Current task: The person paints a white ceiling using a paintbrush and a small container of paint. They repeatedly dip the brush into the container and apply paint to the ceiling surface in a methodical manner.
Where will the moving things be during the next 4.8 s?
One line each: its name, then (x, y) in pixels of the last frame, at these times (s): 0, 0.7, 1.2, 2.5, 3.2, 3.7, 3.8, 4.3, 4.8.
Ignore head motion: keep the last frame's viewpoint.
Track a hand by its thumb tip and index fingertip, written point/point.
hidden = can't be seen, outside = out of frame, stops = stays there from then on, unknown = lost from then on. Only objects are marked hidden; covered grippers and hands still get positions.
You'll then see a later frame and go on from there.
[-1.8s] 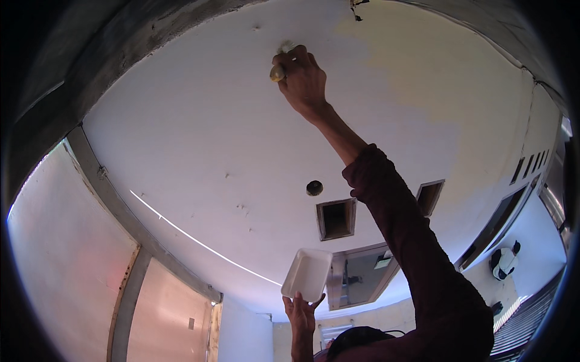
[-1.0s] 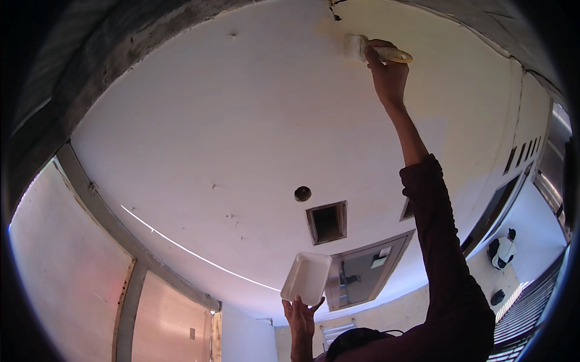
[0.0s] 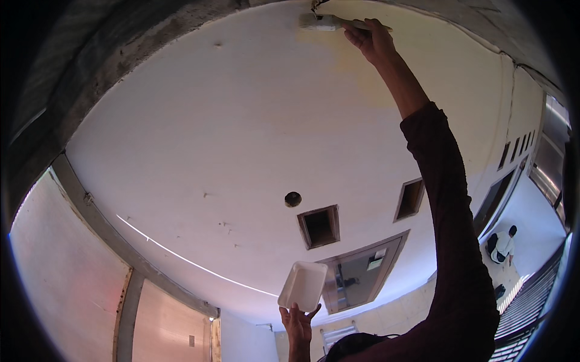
paintbrush with yellow handle: (343, 23) (347, 11) (363, 75) (323, 229) (346, 228) (353, 95) (357, 67) (356, 34) (357, 25)
white rectangular paint container: (303, 287) (297, 288) (306, 278) (314, 257) (307, 254) (305, 259) (307, 262) (300, 274) (303, 276)
left hand: (293, 303)/(288, 295) (288, 305)/(284, 296) (295, 295)/(290, 284) (304, 272)/(301, 260) (297, 272)/(295, 260) (292, 276)/(290, 264) (293, 279)/(291, 267) (289, 292)/(285, 281) (291, 294)/(287, 283)
right hand: (367, 20)/(359, 21) (365, 13)/(358, 14) (376, 74)/(375, 74) (317, 236)/(320, 227) (353, 216)/(351, 221) (367, 100)/(362, 96) (365, 70)/(362, 65) (362, 34)/(363, 30) (361, 27)/(361, 24)

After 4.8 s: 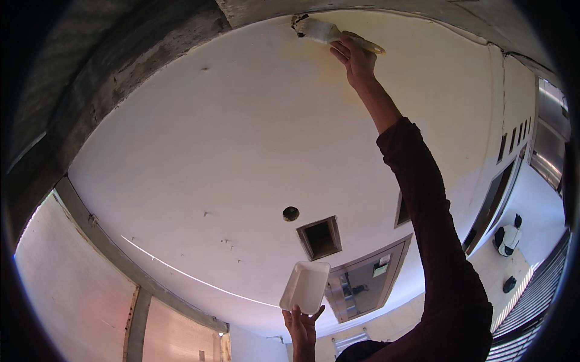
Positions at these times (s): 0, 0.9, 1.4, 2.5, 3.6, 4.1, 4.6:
paintbrush with yellow handle: (338, 36) (366, 31) (373, 35) (322, 50) (326, 61) (347, 56) (275, 62)
white rectangular paint container: (304, 288) (305, 288) (302, 291) (299, 295) (298, 295) stops
left hand: (294, 306)/(290, 295) (295, 306)/(290, 297) (293, 309)/(288, 298) (290, 312)/(284, 303) (290, 313)/(285, 304) stops
right hand: (342, 37)/(343, 35) (367, 31)/(370, 32) (374, 35)/(376, 35) (323, 49)/(327, 45) (322, 64)/(326, 59) (338, 62)/(339, 51) (271, 75)/(264, 67)

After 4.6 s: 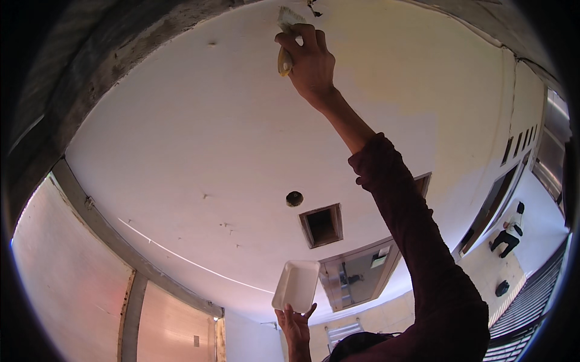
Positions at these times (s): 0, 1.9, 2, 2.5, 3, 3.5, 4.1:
paintbrush with yellow handle: (288, 38) (342, 50) (375, 51) (294, 80) (380, 56) (363, 64) (330, 204)
white rectangular paint container: (295, 287) (301, 282) (301, 283) (304, 281) (305, 281) (308, 281) (315, 270)
left hand: (286, 304)/(282, 294) (291, 301)/(286, 290) (291, 300)/(287, 289) (295, 298)/(290, 288) (296, 299)/(291, 289) (298, 299)/(292, 289) (304, 288)/(300, 276)
right hand: (283, 52)/(277, 42) (345, 49)/(342, 46) (371, 50)/(370, 46) (300, 88)/(297, 81) (369, 61)/(370, 53) (361, 63)/(359, 60) (330, 201)/(329, 201)

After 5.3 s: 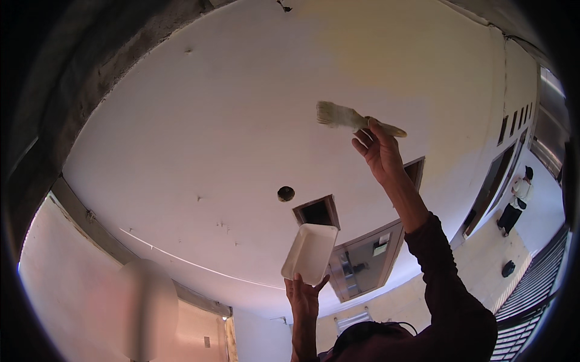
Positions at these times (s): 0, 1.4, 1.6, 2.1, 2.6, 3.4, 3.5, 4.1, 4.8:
paintbrush with yellow handle: (359, 120) outside outside outside (312, 12) (314, 33) (321, 18) (318, 19) (344, 17)
white rectangular paint container: (309, 254) (307, 269) (306, 269) (308, 268) (309, 268) (307, 270) stops
left hand: (296, 274)/(294, 261) (297, 287)/(291, 276) stops
right hand: (372, 122)/(366, 120) outside outside outside (317, 17)/(308, 9) (322, 37)/(308, 33) (326, 27)/(313, 21) (321, 29)/(310, 22) (343, 15)/(345, 12)

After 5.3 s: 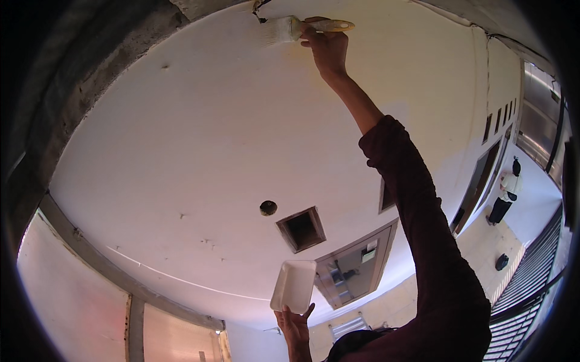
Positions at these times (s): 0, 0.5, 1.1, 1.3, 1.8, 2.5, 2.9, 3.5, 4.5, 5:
paintbrush with yellow handle: (303, 28) (363, 10) (350, 17) (375, 19) (266, 47) (315, 35) (356, 22) (308, 18) (294, 20) outside
right hand: (305, 25)/(304, 23) (355, 11)/(358, 6) (349, 15)/(348, 12) (367, 18)/(369, 14) (262, 51)/(262, 45) (315, 40)/(313, 34) (354, 22)/(354, 17) (306, 20)/(303, 13) (293, 22)/(289, 15) outside

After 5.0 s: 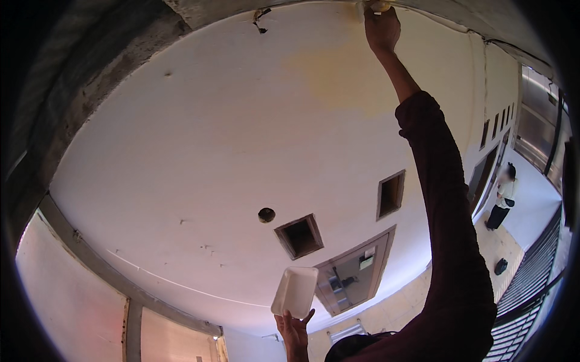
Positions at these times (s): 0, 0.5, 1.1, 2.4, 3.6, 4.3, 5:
paintbrush with yellow handle: (373, 6) (312, 58) (303, 241) (342, 206) (303, 80) (339, 71) (375, 65)
white rectangular paint container: (295, 292) (298, 286) (301, 270) (294, 262) (290, 284) stops
left hand: (285, 312)/(280, 300) (289, 305)/(283, 294) (293, 286)/(290, 274) (282, 282)/(280, 269) (282, 304)/(277, 292) stops
right hand: (363, 9)/(370, 9) (308, 62)/(305, 56) (301, 248)/(302, 241) (348, 200)/(344, 201) (300, 82)/(302, 75) (331, 73)/(331, 63) (368, 65)/(369, 58)

